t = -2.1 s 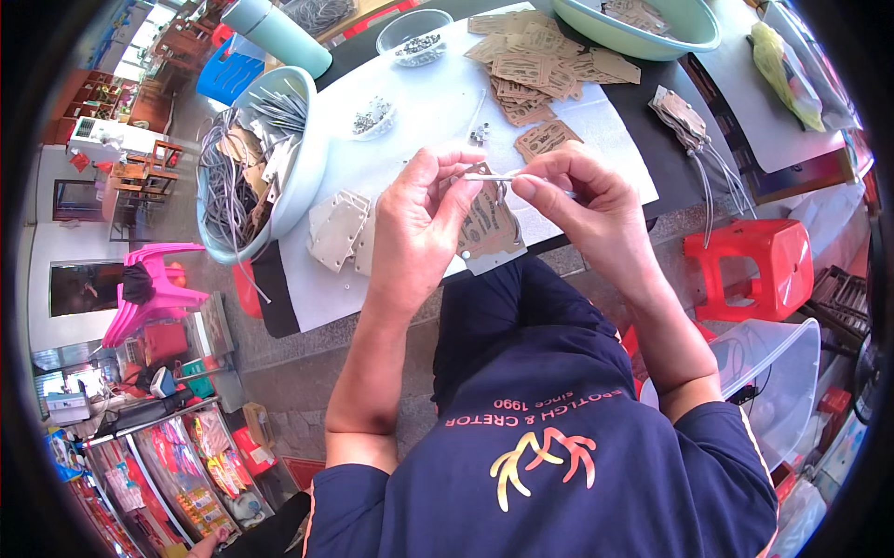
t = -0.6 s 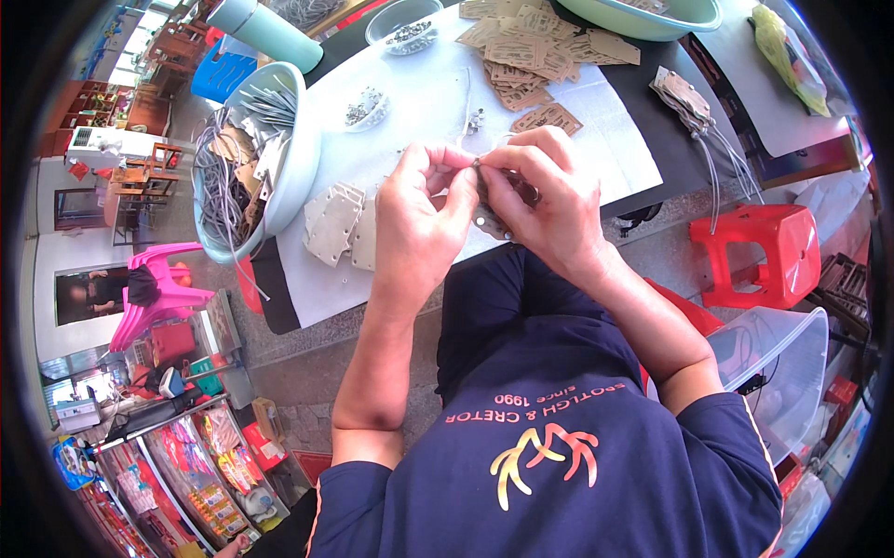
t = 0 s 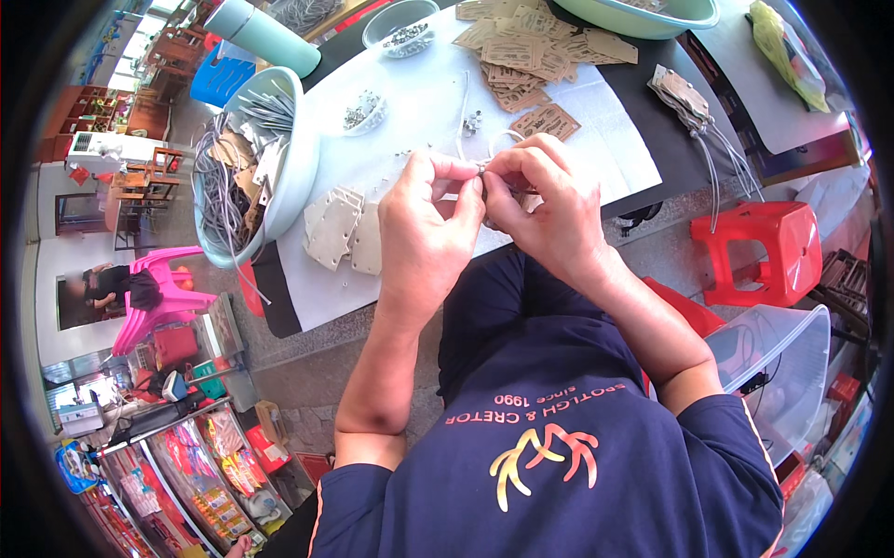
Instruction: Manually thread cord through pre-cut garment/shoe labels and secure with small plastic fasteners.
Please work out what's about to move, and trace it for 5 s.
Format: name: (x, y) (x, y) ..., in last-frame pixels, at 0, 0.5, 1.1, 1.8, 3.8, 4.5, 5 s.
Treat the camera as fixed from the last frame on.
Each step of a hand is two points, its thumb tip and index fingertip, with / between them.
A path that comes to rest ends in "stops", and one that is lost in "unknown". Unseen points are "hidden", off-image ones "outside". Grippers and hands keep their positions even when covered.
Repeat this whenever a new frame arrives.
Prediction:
brown printed label laced with grey cord: (506, 202) (507, 198) (505, 205) (506, 207) (594, 165) (610, 146) (527, 189)
left hand: (475, 183)/(468, 171) (483, 190)/(484, 181) (478, 196)/(477, 184) (469, 184)/(472, 178) (496, 147)/(493, 144) (429, 25)/(405, 22) (510, 148)/(530, 130)
right hand: (491, 186)/(503, 177) (500, 187)/(503, 178) (502, 186)/(496, 170) (508, 185)/(504, 171) (622, 145)/(619, 135) (653, 138)/(648, 138) (541, 214)/(553, 195)

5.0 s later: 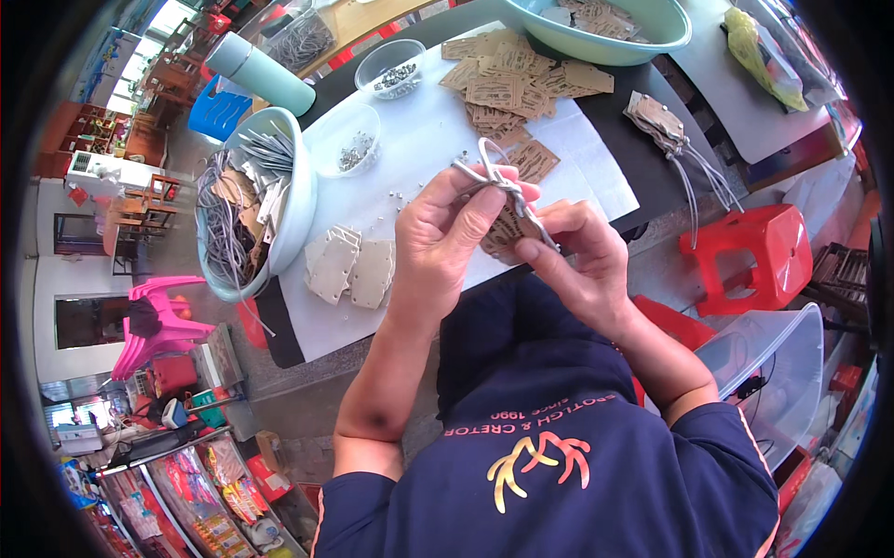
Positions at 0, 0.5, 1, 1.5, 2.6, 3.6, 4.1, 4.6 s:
brown printed label laced with grey cord: (510, 227) (475, 265) (455, 274) (456, 296) (453, 280) (427, 263) (452, 217) (459, 231)
left hand: (492, 193)/(510, 174) (462, 216)/(469, 194) (445, 220)/(456, 201) (477, 247)/(491, 245) (485, 254)/(481, 242) (446, 216)/(471, 201) (413, 195)/(458, 190) (460, 227)/(465, 205)
right hand: (524, 249)/(535, 231) (495, 235)/(500, 226) (510, 207)/(489, 235) (478, 186)/(464, 202) (544, 119)/(532, 128) (502, 245)/(481, 215) (507, 208)/(501, 194) (504, 216)/(504, 221)

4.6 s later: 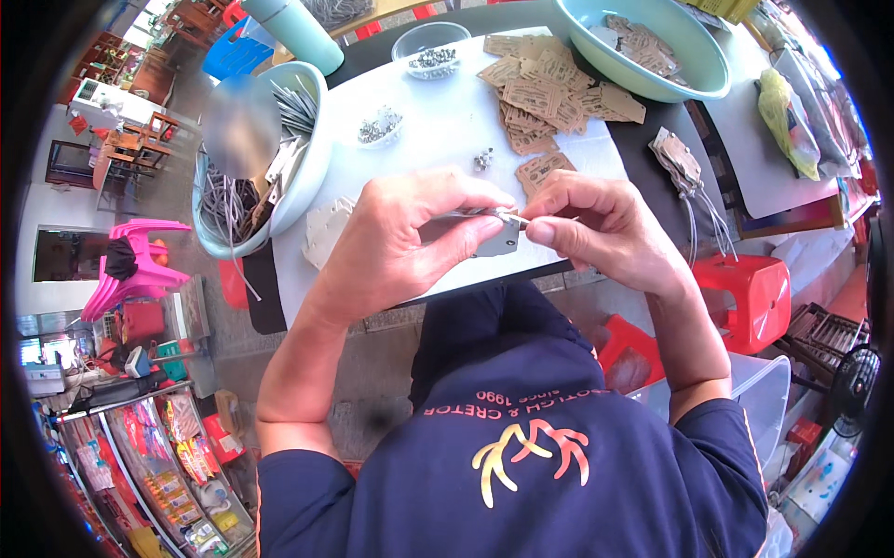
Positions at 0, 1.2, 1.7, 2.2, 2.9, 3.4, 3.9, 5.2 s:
brown printed label laced with grey cord: (486, 232) (488, 258) (485, 259) (478, 254) (462, 210) (460, 230) (463, 243) (470, 241)
left hand: (489, 227)/(499, 207) (495, 268)/(491, 239) (489, 271)/(487, 251) (466, 264)/(476, 249) (361, 198)/(454, 211) (428, 229)/(462, 238) (450, 244)/(472, 265) (469, 250)/(480, 250)
right hand: (534, 226)/(529, 230) (535, 237)/(533, 253) (537, 258)/(545, 260) (517, 269)/(526, 263) (522, 255)/(516, 233) (526, 252)/(517, 232) (523, 243)/(521, 253) (703, 179)/(704, 169)

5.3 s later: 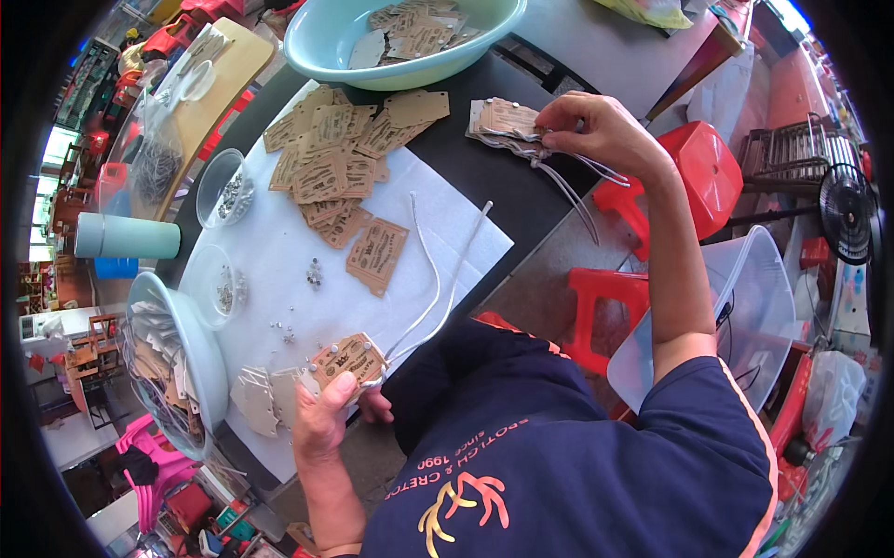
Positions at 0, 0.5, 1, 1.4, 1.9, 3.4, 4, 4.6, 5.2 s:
brown printed label laced with grey cord: (346, 364) (349, 363) (348, 359) (344, 358) (344, 356) (342, 346) (348, 366) (343, 368) (343, 375)
left hand: (346, 378)/(363, 359) (350, 376)/(365, 363) (351, 372)/(363, 363) (344, 367)/(362, 366) (344, 366)/(363, 364) (340, 355)/(363, 344) (331, 376)/(368, 358) (313, 375)/(368, 367) (318, 388)/(375, 371)
right hand: (551, 134)/(546, 119) (556, 120)/(547, 115) (556, 123)/(544, 117) (553, 121)/(541, 111) (550, 133)/(540, 122) (554, 139)/(545, 126) (416, 334)/(397, 322) (395, 329)/(400, 318) (397, 354)/(397, 342)

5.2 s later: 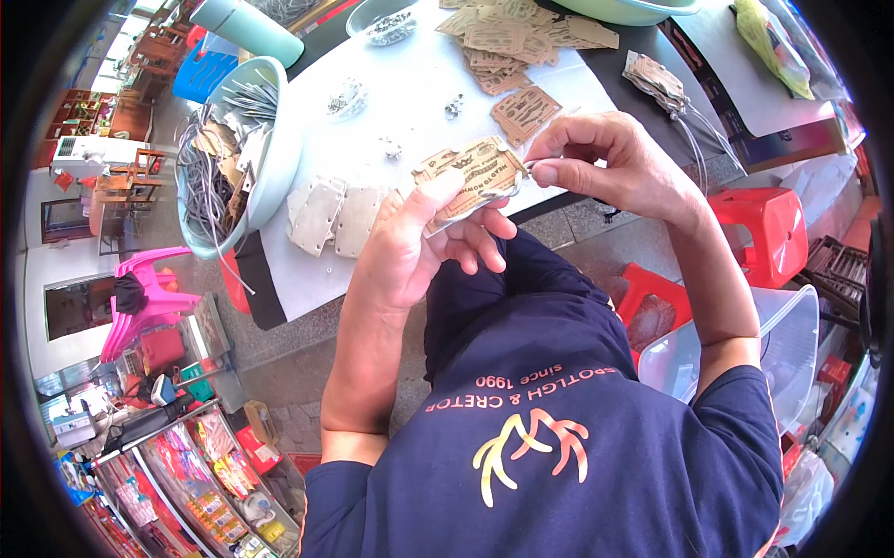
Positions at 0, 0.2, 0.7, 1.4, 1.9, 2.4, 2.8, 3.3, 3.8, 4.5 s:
brown printed label laced with grey cord: (469, 179) (471, 178) (456, 185) (416, 258) (474, 280) (522, 158) (507, 182) (505, 189) (530, 199) (644, 213)
left hand: (441, 175)/(498, 194) (450, 175)/(495, 182) (407, 208)/(426, 136) (443, 214)/(444, 218) (495, 248)/(501, 248) (468, 109)/(503, 78) (467, 105)/(491, 81) (460, 102)/(460, 89) (453, 97)/(450, 86) (450, 101)/(472, 65)
right hand: (541, 175)/(537, 172) (544, 175)/(545, 171) (540, 159)/(541, 150) (622, 80)/(614, 74) (633, 60)/(632, 73) (554, 161)/(529, 136) (523, 140)/(498, 126) (512, 149)/(492, 139) (516, 128)/(498, 145) (584, 193)/(594, 176)

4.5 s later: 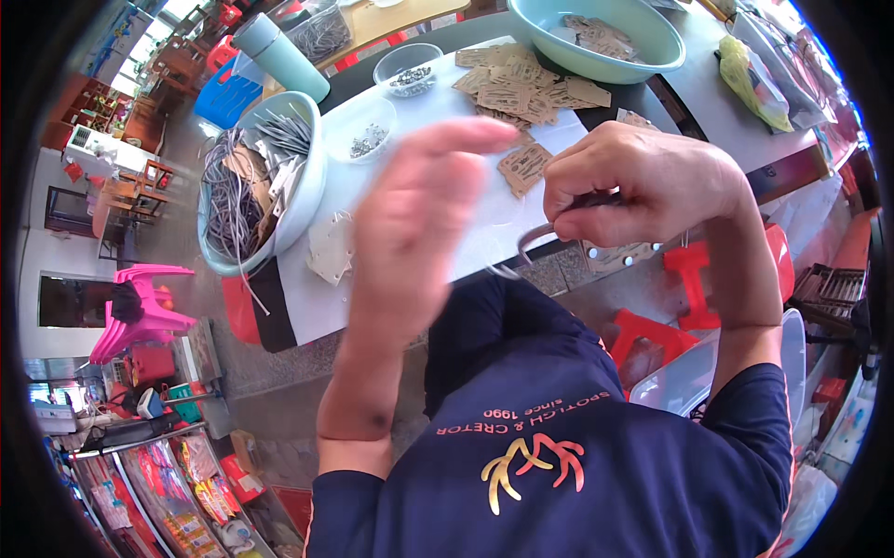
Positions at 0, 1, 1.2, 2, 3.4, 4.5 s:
brown printed label laced with grey cord: (617, 246) (563, 237) (549, 239) (546, 237) (537, 239) (523, 219)
left hand: (476, 161)/(490, 134) (484, 230)/(462, 231) (503, 242)/(476, 235) (502, 233)/(493, 225) (501, 213)/(490, 199) (490, 187)/(487, 177)
right hand: (569, 232)/(578, 219) (517, 187)/(518, 202) (512, 186)/(517, 211) (504, 196)/(504, 221) (512, 198)/(507, 200) (517, 167)/(498, 173)

